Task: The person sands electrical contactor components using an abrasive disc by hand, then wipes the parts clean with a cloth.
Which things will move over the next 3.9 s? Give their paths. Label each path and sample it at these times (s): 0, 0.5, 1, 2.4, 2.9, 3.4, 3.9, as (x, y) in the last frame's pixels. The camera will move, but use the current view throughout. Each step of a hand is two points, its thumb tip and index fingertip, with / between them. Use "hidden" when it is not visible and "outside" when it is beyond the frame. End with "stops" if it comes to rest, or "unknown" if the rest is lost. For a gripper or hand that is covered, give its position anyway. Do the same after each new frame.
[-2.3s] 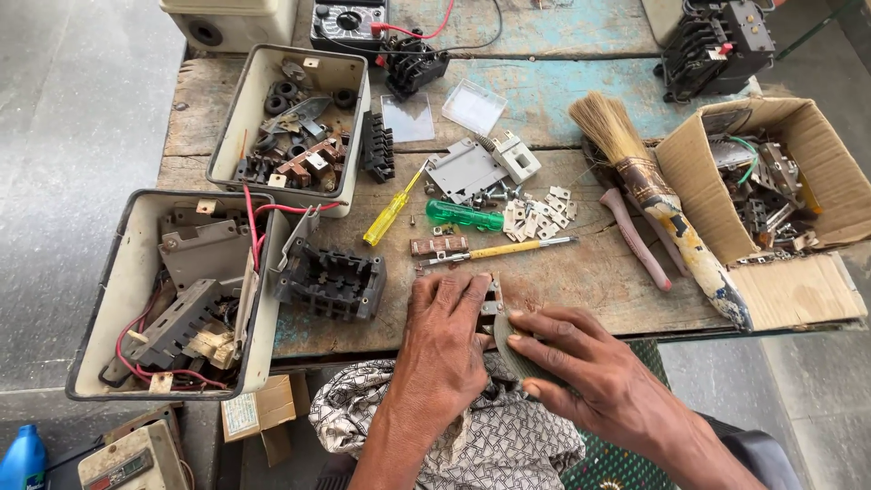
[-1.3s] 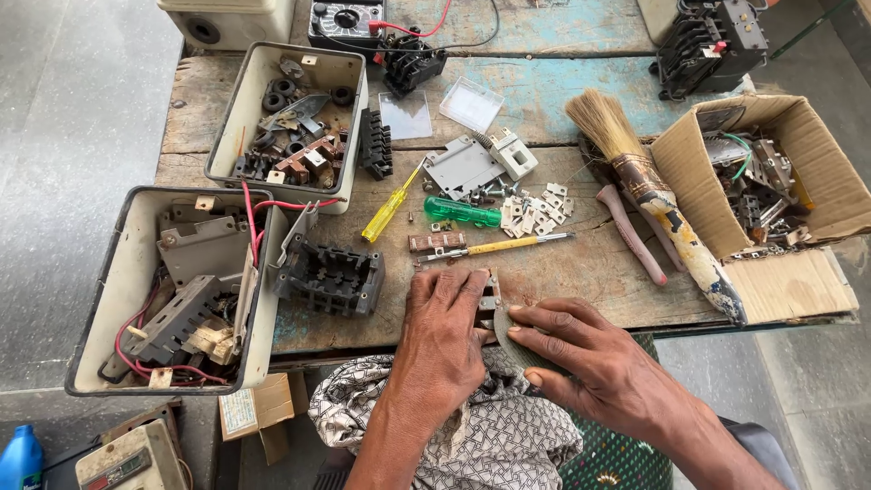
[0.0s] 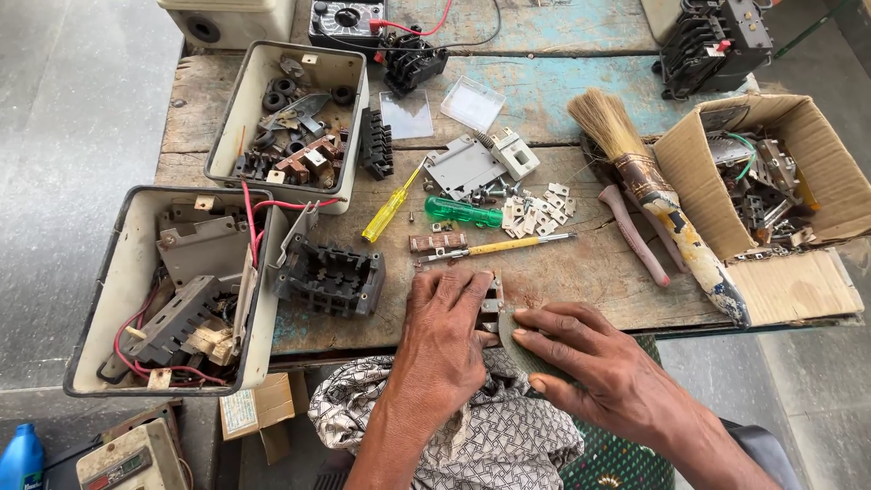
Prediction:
grey abrasive disc with yellow label: (533, 343) (536, 330) stops
right hand: (533, 388)/(520, 333) (542, 366)/(525, 316) (532, 362)/(517, 310) (533, 373)/(518, 320) (527, 372)/(516, 316) stops

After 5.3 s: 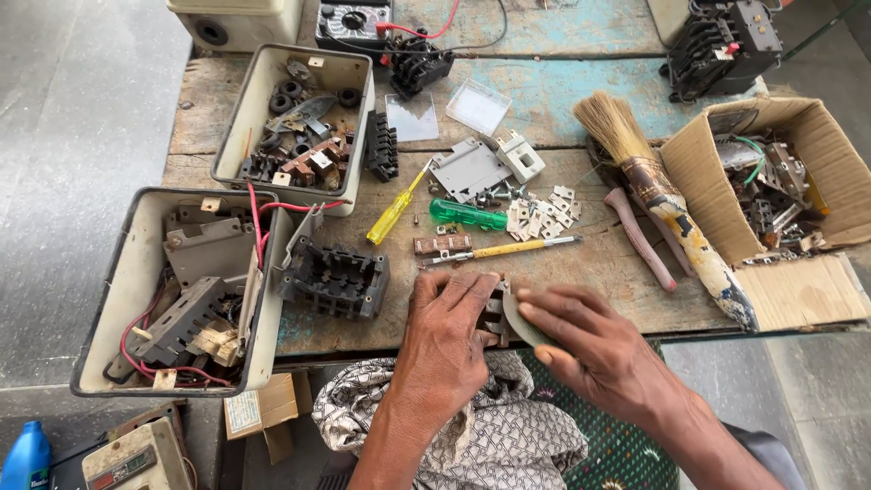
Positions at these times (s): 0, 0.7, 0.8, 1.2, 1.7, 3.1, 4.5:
grey abrasive disc with yellow label: (536, 320) (537, 332) (537, 319) (535, 325) (537, 314) (655, 278) (499, 251)
left hand: (479, 338)/(489, 276) (476, 336)/(488, 274) (478, 338)/(490, 274) (479, 336)/(489, 272) (482, 337)/(490, 274) (476, 327)/(504, 257) (504, 292)/(495, 274)
right hand: (539, 356)/(523, 306) (531, 371)/(523, 316) (534, 356)/(526, 303) (533, 362)/(521, 308) (533, 349)/(525, 297) (711, 277)/(632, 251) (512, 266)/(508, 230)

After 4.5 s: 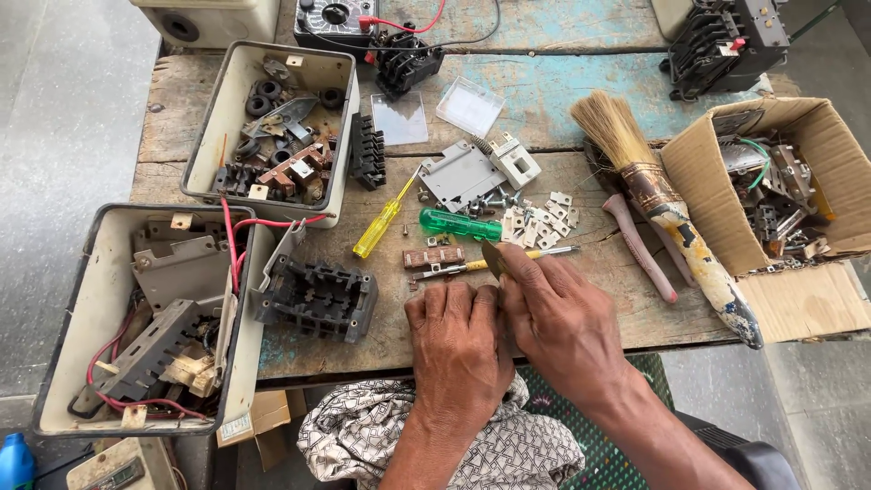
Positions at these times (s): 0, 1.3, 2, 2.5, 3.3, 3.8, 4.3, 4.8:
grey abrasive disc with yellow label: (498, 269) (503, 280) (506, 276) (513, 280) (611, 273) (563, 301) (510, 281) (530, 304)
right hand: (511, 284)/(507, 248) (522, 297)/(509, 255) (521, 288)/(508, 251) (528, 295)/(517, 258) (613, 317)/(606, 268) (556, 305)/(560, 309) (513, 288)/(521, 287) (529, 310)/(542, 314)

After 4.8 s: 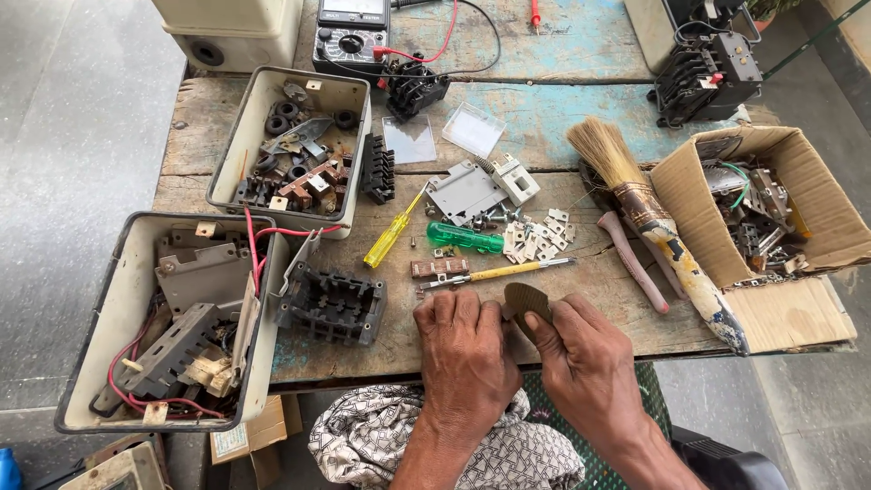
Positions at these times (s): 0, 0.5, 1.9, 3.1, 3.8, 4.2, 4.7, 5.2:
grey abrasive disc with yellow label: (531, 312) (504, 285) (503, 291) (546, 332) (589, 294) (542, 318) (537, 318) (527, 317)
left hand: (505, 324)/(497, 317) (502, 322)/(495, 316) (506, 329)/(497, 317) (520, 324)/(521, 293) (523, 352)/(506, 277) (524, 359)/(517, 281) (524, 356)/(521, 288) (527, 355)/(514, 284)
right hand: (530, 317)/(542, 322) (514, 299)/(517, 296) (513, 301)/(509, 297) (566, 334)/(552, 301) (592, 304)/(586, 273) (558, 331)/(560, 309) (552, 333)/(557, 320) (540, 327)/(543, 314)

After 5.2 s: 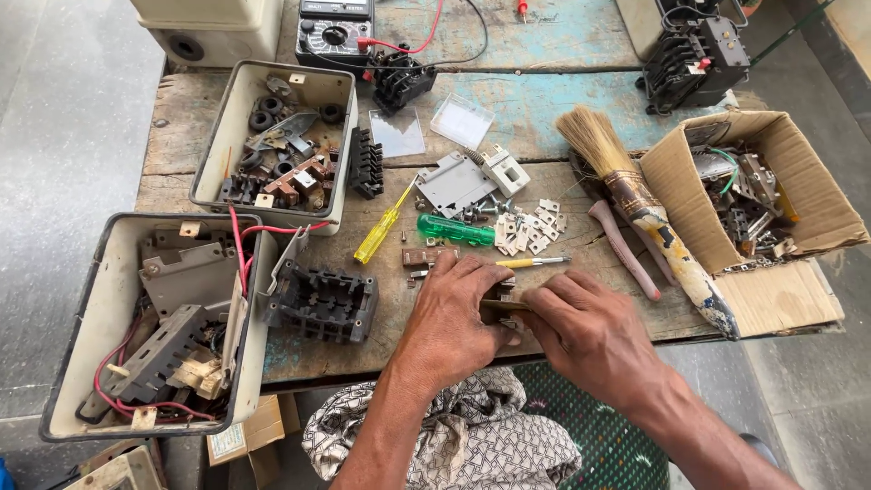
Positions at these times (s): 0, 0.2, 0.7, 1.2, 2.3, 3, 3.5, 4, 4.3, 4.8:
grey abrasive disc with yellow label: (514, 308) (526, 313) (510, 304) (516, 306) (515, 305) (544, 304) (508, 308) (609, 271) (610, 273) (606, 286)
left hand: (515, 346)/(501, 276) (509, 348)/(502, 277) (511, 341)/(505, 273) (506, 341)/(503, 272) (510, 339)/(507, 269) (508, 339)/(506, 270) (517, 338)/(509, 272) (522, 339)/(501, 272) (508, 336)/(513, 268) (505, 329)/(504, 309)
right hand: (527, 318)/(531, 304) (541, 322)/(541, 308) (521, 316)/(523, 300) (528, 317)/(532, 301) (531, 313)/(528, 297) (572, 314)/(557, 293) (531, 319)/(516, 297) (605, 292)/(629, 247) (619, 334)/(606, 261) (601, 310)/(630, 250)

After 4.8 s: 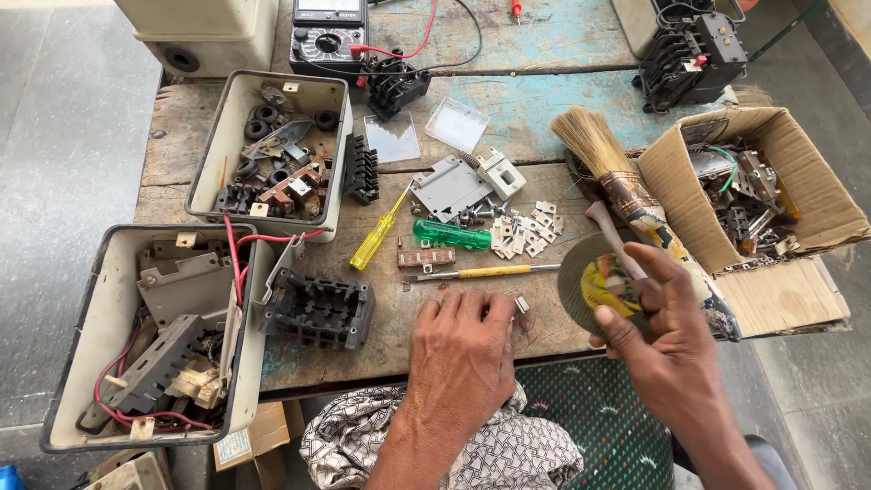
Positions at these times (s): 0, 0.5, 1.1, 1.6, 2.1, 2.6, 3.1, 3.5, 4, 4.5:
grey abrasive disc with yellow label: (604, 287) (525, 297) (598, 283) (600, 274) (603, 276) (598, 289) (573, 306) (564, 311) (564, 306) (576, 299)
left hand: (504, 333)/(502, 312) (499, 328)/(500, 313) (503, 326)/(500, 311) (497, 325)/(487, 298) (486, 324)/(485, 298) (509, 338)/(491, 302) (523, 332)/(513, 296) (516, 329)/(505, 295) stops
right hand: (599, 312)/(627, 250) (519, 306)/(527, 263) (594, 296)/(604, 246) (602, 300)/(615, 265) (571, 344)/(570, 321) (585, 296)/(612, 271) (544, 314)/(563, 267) (535, 312)/(555, 265) (541, 301)/(556, 266) (556, 289)/(566, 255)

